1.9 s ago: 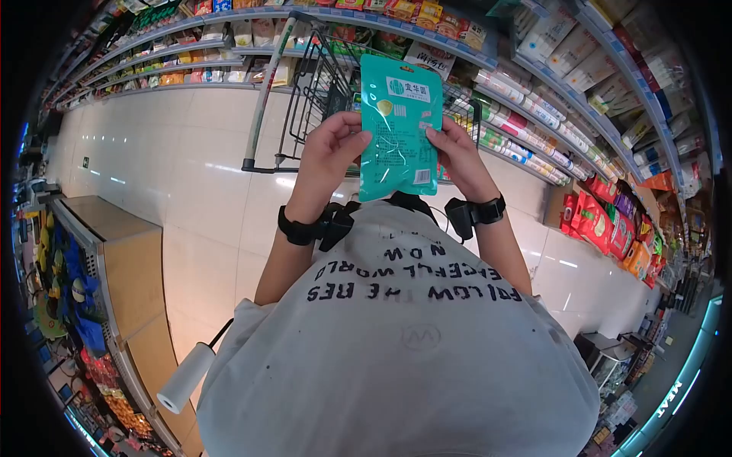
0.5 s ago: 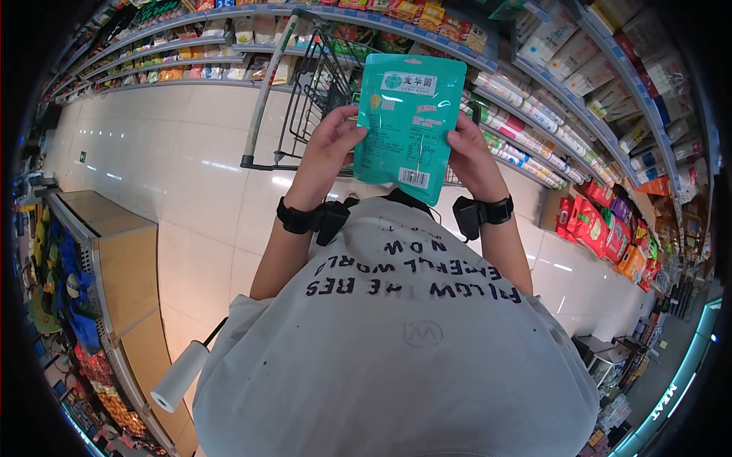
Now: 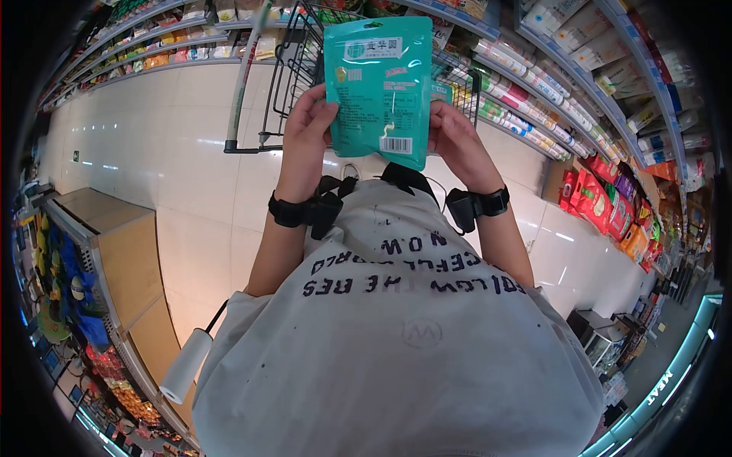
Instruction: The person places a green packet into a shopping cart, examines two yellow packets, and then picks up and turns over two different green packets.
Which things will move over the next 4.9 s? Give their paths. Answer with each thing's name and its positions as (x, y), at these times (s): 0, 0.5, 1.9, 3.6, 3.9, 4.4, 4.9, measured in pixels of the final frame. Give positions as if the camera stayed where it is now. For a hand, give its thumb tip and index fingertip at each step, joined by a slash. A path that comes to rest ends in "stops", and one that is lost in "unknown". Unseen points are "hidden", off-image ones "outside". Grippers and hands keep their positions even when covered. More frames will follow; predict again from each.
teal seasoning packet: (379, 91) (449, 142) (401, 122) (95, 109) stops
wire shopping cart: (320, 80) (320, 80) (320, 80) (289, 94) (265, 87) (174, 109) (141, 110)
left hand: (332, 103)/(334, 88) (441, 128)/(448, 132) (413, 135)/(404, 138) (191, 133)/(183, 138) (159, 141)/(153, 141) (120, 146)/(116, 148) (96, 139)/(95, 140)
right hand: (445, 117)/(419, 114) (468, 121)/(448, 110) (456, 152)/(456, 150) (403, 173)/(402, 172) (385, 173)/(382, 168) (269, 142)/(279, 142) (199, 149)/(209, 134)

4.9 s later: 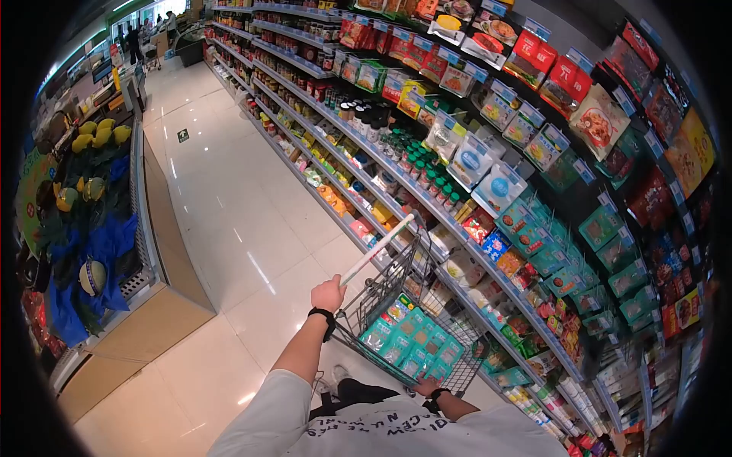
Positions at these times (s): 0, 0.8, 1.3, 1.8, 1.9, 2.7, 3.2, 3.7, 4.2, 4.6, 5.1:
wire shopping cart: (403, 320) (343, 255) (312, 212) (291, 183) (289, 180) (271, 144) stops
green and white packet of yellow pickled vegetables: hidden hidden hidden hidden hidden (335, 59) (335, 59) (335, 58) (332, 56) (318, 56) (280, 80)
green and white packet of yellow pickled vegetables: hidden hidden hidden hidden hidden hidden hidden hidden hidden (318, 59) (280, 84)
left hand: (345, 287)/(337, 281) (279, 181)/(275, 177) (257, 136)/(254, 134) (242, 119)/(241, 117) (239, 117)/(238, 117) (243, 99)/(240, 99) (268, 64)/(271, 66) (325, 61)/(330, 59) (327, 59)/(330, 58) (319, 53)/(322, 55) (279, 78)/(284, 81)
right hand: (411, 389)/(415, 378) (321, 313)/(326, 315) (277, 251)/(284, 256) (257, 198)/(259, 205) (257, 190)/(257, 197) (320, 67)/(329, 65) (336, 63)/(348, 65) (337, 64)/(347, 66) (331, 59)/(336, 66) (318, 53)/(325, 54) (280, 83)/(289, 84)

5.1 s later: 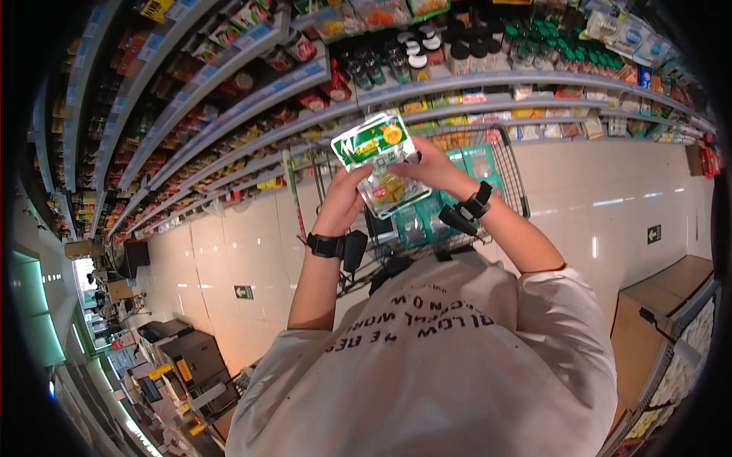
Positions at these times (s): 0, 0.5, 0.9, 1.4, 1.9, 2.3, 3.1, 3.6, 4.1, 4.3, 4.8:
green and white packet of yellow pickled vegetables: (379, 163) (370, 204) (369, 206) (375, 202) (368, 198) (395, 219) (403, 223) (373, 190) (385, 194) stops
green and white packet of yellow pickled vegetables: (385, 168) (439, 190) (459, 175) (427, 185) (416, 185) (417, 164) (424, 176) (422, 207) (419, 210) (416, 201) (393, 198)
left hand: (366, 164)/(374, 154) (368, 201)/(373, 186) (359, 206)/(360, 190) (361, 195)/(363, 183) (357, 200)/(358, 185) (384, 215)/(387, 204) (388, 220)/(389, 211) (354, 187)/(353, 176) (369, 190)/(371, 183) (375, 196)/(380, 189) (386, 198)/(387, 179)
right hand: (392, 167)/(389, 145) (445, 189)/(446, 165) (466, 179)/(467, 158) (437, 184)/(421, 171) (428, 186)/(414, 183) (445, 172)/(428, 163) (443, 183)/(433, 175) (428, 192)/(418, 188) (426, 194)/(417, 197) (424, 196)/(413, 193) (396, 225)/(391, 176)

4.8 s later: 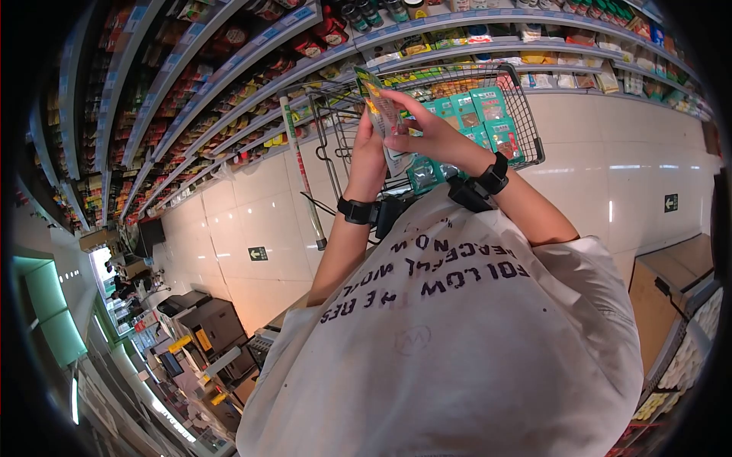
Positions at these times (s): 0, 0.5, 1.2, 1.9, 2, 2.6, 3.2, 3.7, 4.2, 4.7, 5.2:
green and white packet of yellow pickled vegetables: (379, 117) (381, 140) (355, 141) (348, 147) (346, 146) (367, 133) (343, 142) (362, 163) (404, 154) (411, 141) (412, 138)
green and white packet of yellow pickled vegetables: (388, 119) (392, 122) (407, 128) (446, 92) (439, 97) (448, 118) (425, 118) (369, 154) (398, 149) (410, 136) hidden
left hand: (381, 121)/(382, 103) (359, 130)/(392, 120) (325, 138)/(354, 117) (306, 147)/(356, 110) (302, 147)/(358, 108) (343, 109)/(394, 96) (317, 121)/(363, 105) (353, 162)/(338, 145) (390, 151)/(377, 139) (418, 155)/(409, 151) (392, 104)/(392, 98)
right hand: (390, 144)/(383, 93) (395, 147)/(388, 99) (424, 117)/(415, 104) (488, 86)/(425, 75) (479, 83)/(424, 81) (474, 93)/(435, 95) (437, 100)/(410, 105) (360, 146)/(353, 148) (399, 147)/(405, 141) (413, 140)/(421, 132) (409, 147)/(408, 139)

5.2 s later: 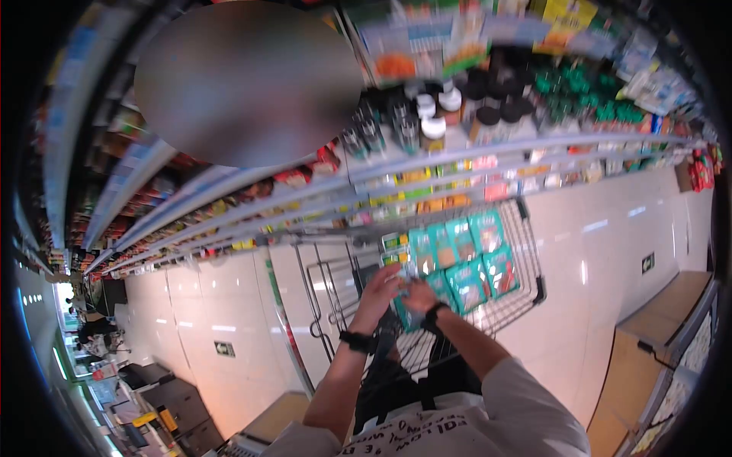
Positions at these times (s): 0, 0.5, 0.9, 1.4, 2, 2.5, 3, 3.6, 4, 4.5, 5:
green and white packet of orange dried radish: (395, 55) (395, 55) (395, 49) (404, 80) (410, 330) (379, 379) (403, 424) (426, 411) (511, 365) (490, 351) (447, 341)
left hand: (397, 280)/(396, 266) (315, 183)/(326, 150) (375, 84)/(340, 56) (392, 87)/(376, 69) (408, 376)/(408, 350) (376, 429)/(377, 415) outside/(384, 454) outside/(401, 442) (496, 423)/(498, 406) (485, 402)/(481, 390) (304, 384)/(305, 374)
right hand: (402, 298)/(400, 287) (470, 124)/(464, 93) (428, 58)/(440, 25) (429, 83)/(432, 71) (454, 338)/(436, 331) (402, 382)/(397, 381) (403, 447)/(398, 430) (449, 431)/(444, 412) (546, 365)/(529, 354) (531, 351)/(513, 329) (480, 341)/(467, 342)

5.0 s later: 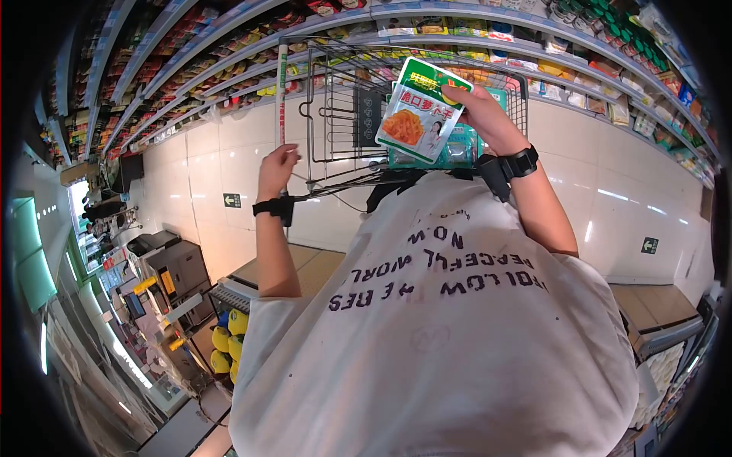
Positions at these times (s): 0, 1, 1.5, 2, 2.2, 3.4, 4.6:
green and white packet of orange dried radish: (423, 110) (388, 68) (529, 82) (539, 84) (538, 95) (508, 94) (505, 112)
left hand: (293, 153)/(296, 148) (378, 117)/(376, 97) (529, 137)/(525, 64) (526, 101)/(503, 58) (527, 100)/(507, 60) (470, 94)/(466, 85) (491, 108)/(484, 99)
right hand: (444, 87)/(435, 94) (396, 78)/(418, 43) (551, 85)/(511, 50) (573, 98)/(553, 81) (561, 112)/(555, 105) (546, 115)/(539, 125) (531, 114)/(517, 124)

